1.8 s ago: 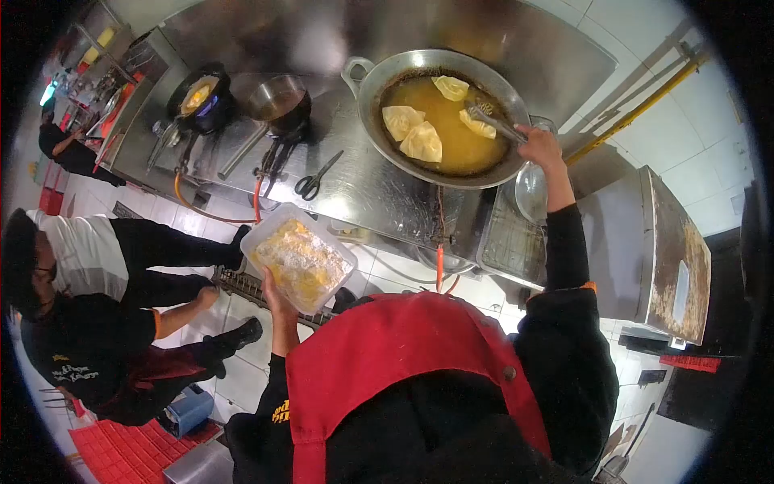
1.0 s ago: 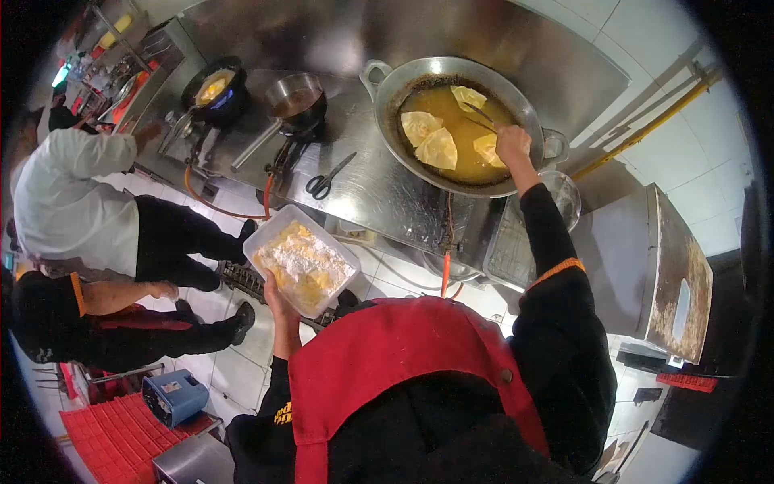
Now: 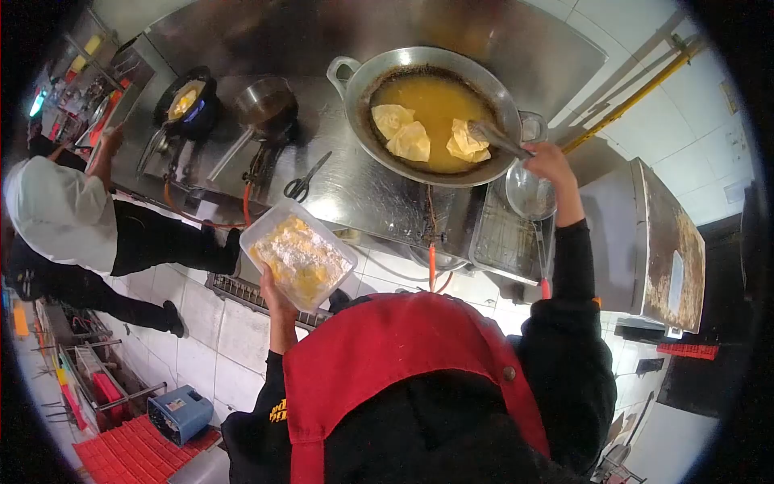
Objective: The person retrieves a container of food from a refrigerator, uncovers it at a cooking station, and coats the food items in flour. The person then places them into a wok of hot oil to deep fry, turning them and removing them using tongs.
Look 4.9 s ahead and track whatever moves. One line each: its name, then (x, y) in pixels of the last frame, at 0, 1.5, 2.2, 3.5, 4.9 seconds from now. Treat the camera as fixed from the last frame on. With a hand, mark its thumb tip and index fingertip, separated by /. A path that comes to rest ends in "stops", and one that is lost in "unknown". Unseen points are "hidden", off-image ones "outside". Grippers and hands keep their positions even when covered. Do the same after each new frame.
metal tongs: (503, 142) (478, 128) (459, 143) (498, 136) (506, 129)
fried wonton: (467, 134) (467, 118) (467, 118) hidden hidden
fried wonton: (409, 142) (426, 127) (446, 106) stops
fried wonton: (391, 119) (391, 119) (391, 119) (465, 122) (453, 136)
right hand: (530, 164)/(524, 149) (513, 152)/(506, 133) (494, 162)/(481, 144) (525, 162)/(520, 144) (522, 150)/(527, 147)

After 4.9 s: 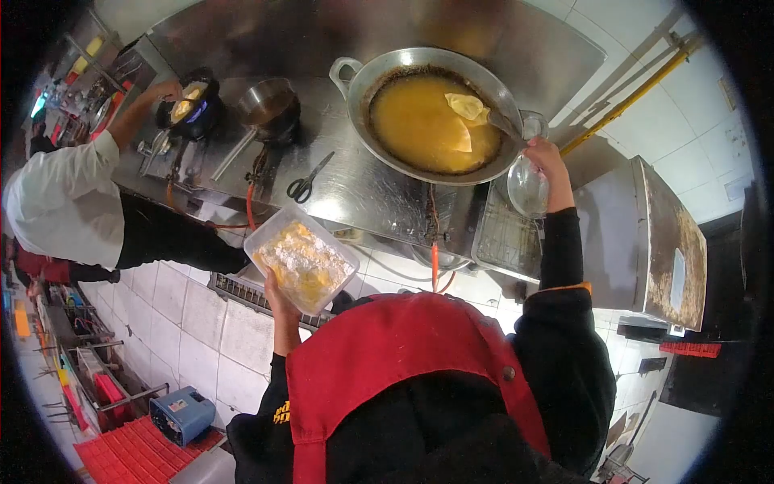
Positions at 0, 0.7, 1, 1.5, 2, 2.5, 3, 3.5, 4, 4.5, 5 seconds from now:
metal tongs: (508, 129) (495, 125) (490, 144) (477, 145) (474, 121) (449, 138) (439, 134) (475, 123) (469, 119) (451, 106) (458, 87)
fried wonton: (449, 166) (449, 166) (449, 166) (449, 166) (449, 166) (449, 166) (396, 125) (382, 109) stops
fried wonton: (467, 108) (467, 108) (467, 108) (467, 108) (467, 108) (467, 108) (467, 108) (467, 108) (467, 108) (407, 85) (404, 69)
fried wonton: (457, 136) (457, 136) (444, 144) (423, 140) (423, 122) (411, 149) (400, 128) (393, 113) stops
right hand: (524, 149)/(529, 147) (516, 139)/(523, 144) (515, 156)/(525, 161) (506, 159)/(516, 162) (510, 140)/(515, 139) (484, 154)/(486, 138) (471, 155)/(465, 138) (496, 149)/(504, 145) (482, 141)/(492, 141) (460, 119)/(465, 125) (481, 105)/(482, 98)

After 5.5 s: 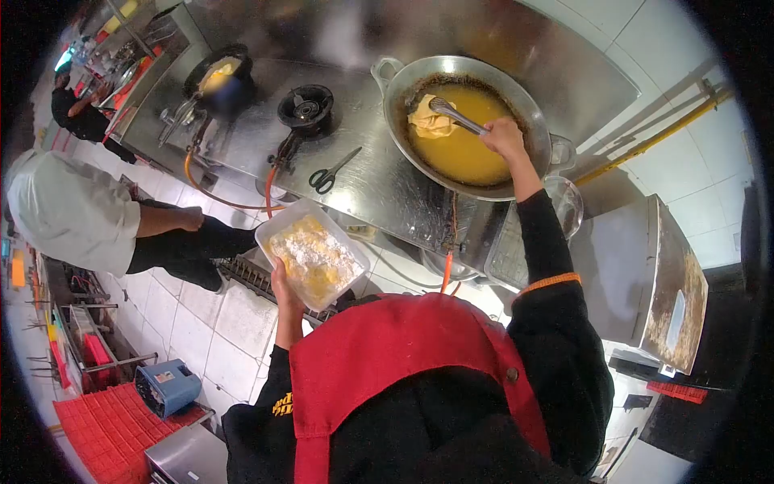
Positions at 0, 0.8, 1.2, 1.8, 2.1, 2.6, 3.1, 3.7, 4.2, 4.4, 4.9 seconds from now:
clear plastic container of floured wontons: (312, 254) (313, 256) (314, 254) (312, 258) (329, 261) (350, 254) (337, 249) stops
metal tongs: (461, 119) (500, 139) (477, 131) (470, 121) (490, 120) (547, 126) (539, 169) (569, 228) (524, 281) (515, 284) (508, 282)
fried wonton: (429, 122) (429, 122) (429, 122) (449, 117) (478, 117) (552, 111) (535, 145) (564, 187) (527, 253) (516, 255) (502, 256)
left hand: (277, 259)/(291, 251) (277, 260)/(292, 253) (278, 259)/(291, 251) (276, 266)/(291, 257) (294, 270)/(309, 261) (315, 261)/(328, 251) (299, 251)/(314, 244) (296, 247)/(314, 241) (301, 244)/(320, 237) (301, 246)/(320, 240) (298, 248)/(316, 243)
right hand: (482, 136)/(484, 126) (522, 156)/(529, 154) (496, 151)/(504, 150) (493, 137)/(495, 136) (512, 137)/(514, 132) (559, 159)/(560, 146) (547, 210)/(552, 197) (559, 266)/(564, 261) (513, 316)/(521, 314) (509, 317)/(516, 312) (504, 316)/(513, 306)

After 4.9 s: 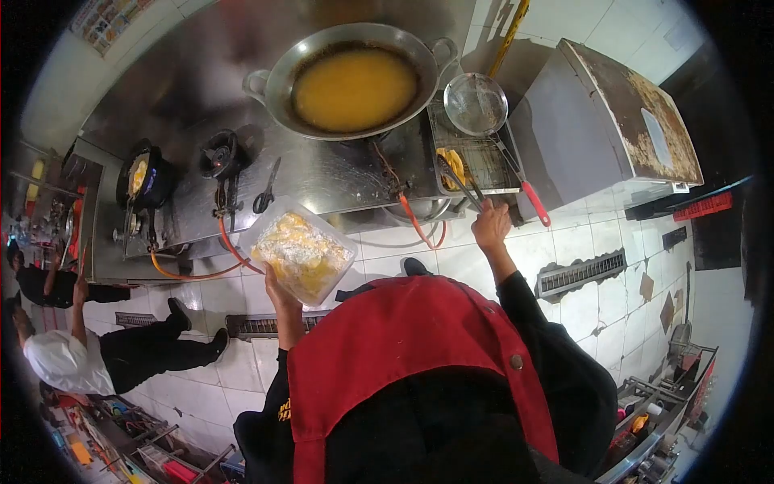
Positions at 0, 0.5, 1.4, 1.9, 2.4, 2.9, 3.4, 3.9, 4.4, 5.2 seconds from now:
clear plastic container of floured wontons: (298, 250) (299, 249) (303, 247) (306, 246) (304, 244) (283, 232) (278, 238) (284, 224) (288, 215) (288, 218)
metal tongs: (464, 184) (466, 176) (470, 178) (476, 181) (491, 170) (472, 165) (423, 222) hidden hidden hidden
flour-dusted wonton: hidden hidden hidden hidden hidden hidden hidden hidden (231, 272) (311, 129)
right hand: (483, 217)/(486, 203) (480, 214)/(486, 205) (482, 210)/(492, 204) (492, 205)/(496, 206) (492, 200)/(501, 194) (473, 175)/(485, 159) (286, 226)/(281, 212) (299, 234)/(274, 226) (289, 207)/(282, 205) (324, 100)/(328, 92)

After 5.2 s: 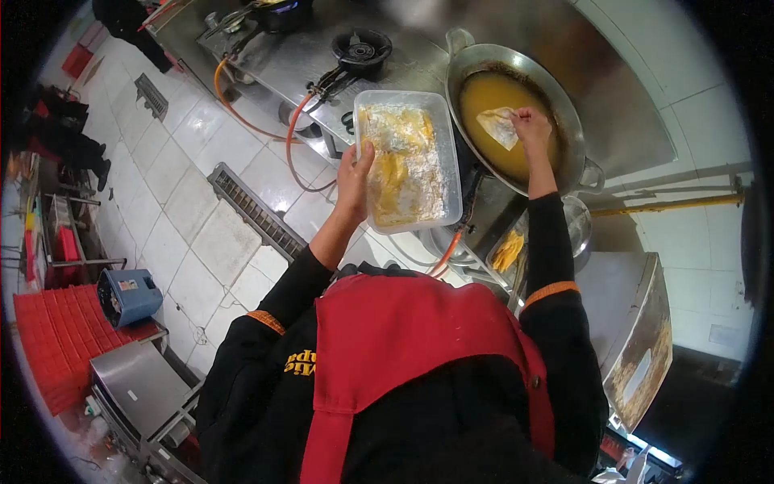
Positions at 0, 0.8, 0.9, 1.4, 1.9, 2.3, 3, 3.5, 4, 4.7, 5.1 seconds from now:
clear plastic container of floured wontons: (408, 160) (423, 164) (423, 164) (425, 172) (425, 176) (418, 175) (416, 172) (430, 174) (428, 174) (418, 177) (409, 179)
flour-dusted wonton: (497, 126) (477, 106) stops
flour-dusted wonton: hidden hidden hidden (408, 170) (410, 154) (505, 123) (546, 156) stops
flour-dusted wonton: hidden hidden hidden hidden hidden hidden hidden hidden (407, 144) (468, 119) (508, 149)
left hand: (368, 145)/(371, 143) (392, 150)/(382, 139) (392, 150)/(383, 140) (393, 157)/(387, 145) (388, 154)/(388, 148) (380, 157)/(381, 152) (378, 154)/(376, 149) (399, 162)/(388, 146) (398, 161)/(386, 146) (384, 158)/(379, 150) (374, 163)/(367, 156)
right hand: (511, 114)/(518, 112) (404, 142)/(419, 119) (407, 145)/(421, 120) (423, 162)/(422, 151) (434, 143)/(439, 140) (524, 118)/(529, 120) (472, 121)/(489, 122) (409, 133)/(416, 110) (409, 141)/(419, 126) (464, 111)/(479, 109) (514, 135)/(524, 135)

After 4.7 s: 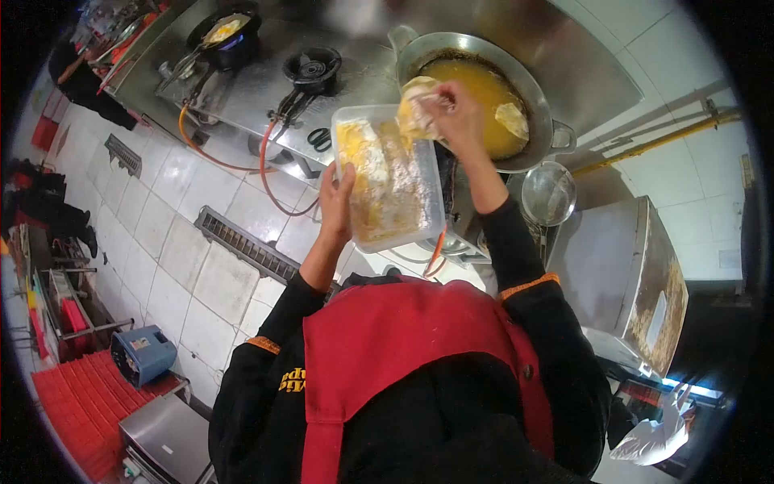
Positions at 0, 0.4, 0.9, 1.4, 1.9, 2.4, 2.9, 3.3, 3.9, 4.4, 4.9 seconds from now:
flour-dusted wonton: (418, 109) (473, 128) (472, 110) stops
flour-dusted wonton: hidden hidden hidden hidden (369, 192) (379, 178) (452, 126) (487, 143) stops
flour-dusted wonton: hidden hidden hidden hidden hidden hidden hidden hidden (376, 183) (378, 188) (391, 167)
left hand: (350, 166)/(346, 159) (341, 173)/(335, 168) (345, 168)/(345, 160) (346, 166)/(341, 153) (343, 162)/(339, 151) (342, 156)/(348, 150) (337, 165)/(343, 160) (333, 170)/(337, 164) (335, 160)/(345, 155) (339, 158)/(344, 149) (339, 154)/(349, 150)
right hand: (418, 102)/(432, 96) (477, 113)/(487, 111) (409, 121)/(421, 116) (376, 187)/(373, 162) (391, 194)/(384, 178) (396, 164)/(406, 160) (467, 109)/(474, 111) (501, 120)/(508, 124) (389, 177)/(392, 171) (391, 185)/(396, 180) (394, 160)/(399, 155)

